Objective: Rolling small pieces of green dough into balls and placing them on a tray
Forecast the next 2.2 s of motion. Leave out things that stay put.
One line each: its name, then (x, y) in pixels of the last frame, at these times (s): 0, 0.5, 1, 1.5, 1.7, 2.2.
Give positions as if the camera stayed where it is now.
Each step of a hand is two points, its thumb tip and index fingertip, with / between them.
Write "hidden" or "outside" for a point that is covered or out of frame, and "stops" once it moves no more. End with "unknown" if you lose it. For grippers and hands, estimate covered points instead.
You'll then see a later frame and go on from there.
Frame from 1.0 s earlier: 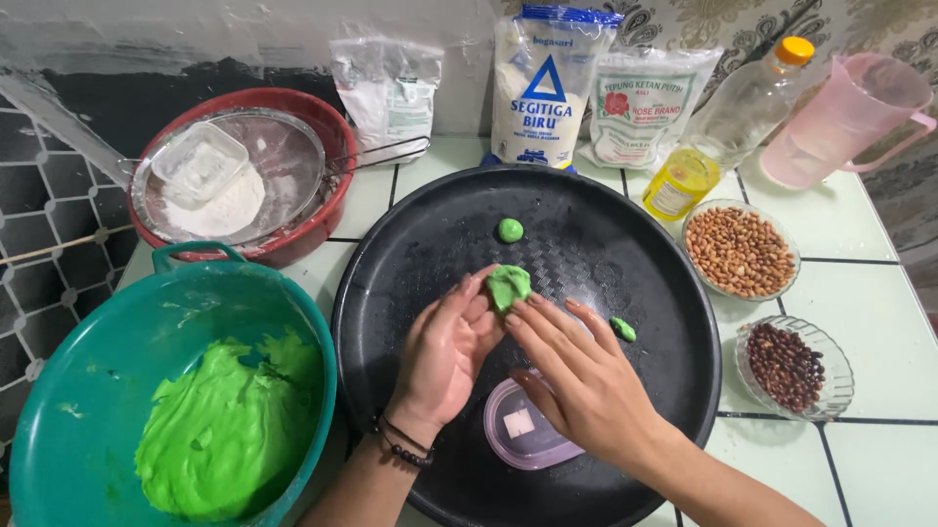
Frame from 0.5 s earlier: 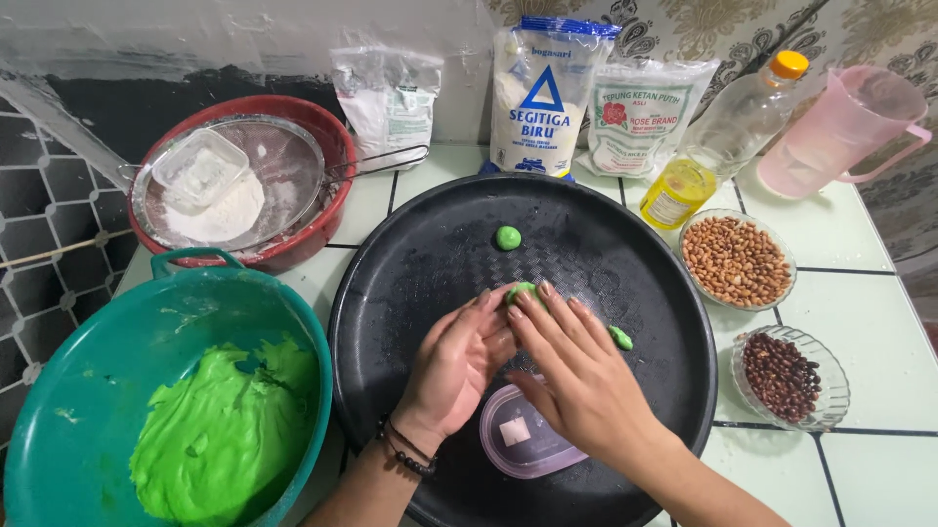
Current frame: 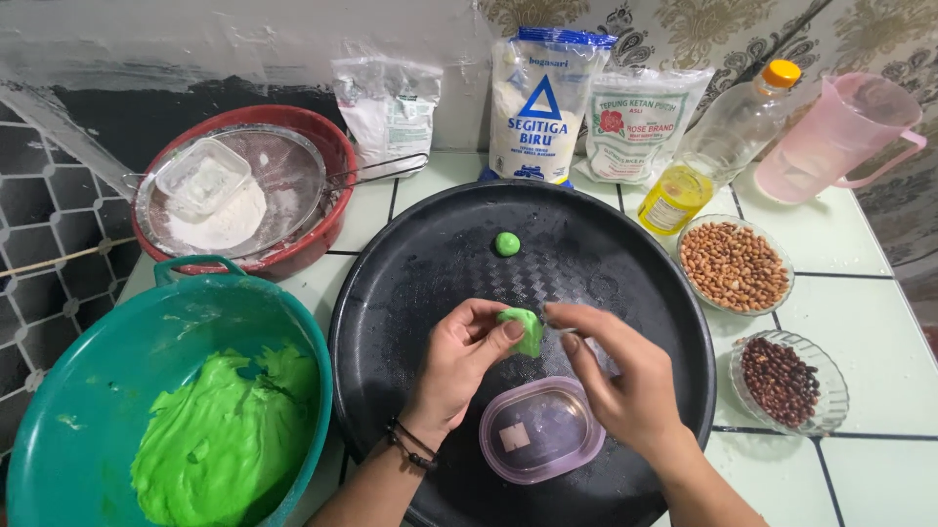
flattened piece of green dough: (522, 329) (537, 331) (538, 345) stops
left hand: (518, 330)/(510, 315) (536, 340)/(532, 323) (546, 359)/(539, 318) (536, 338)/(535, 327) stops

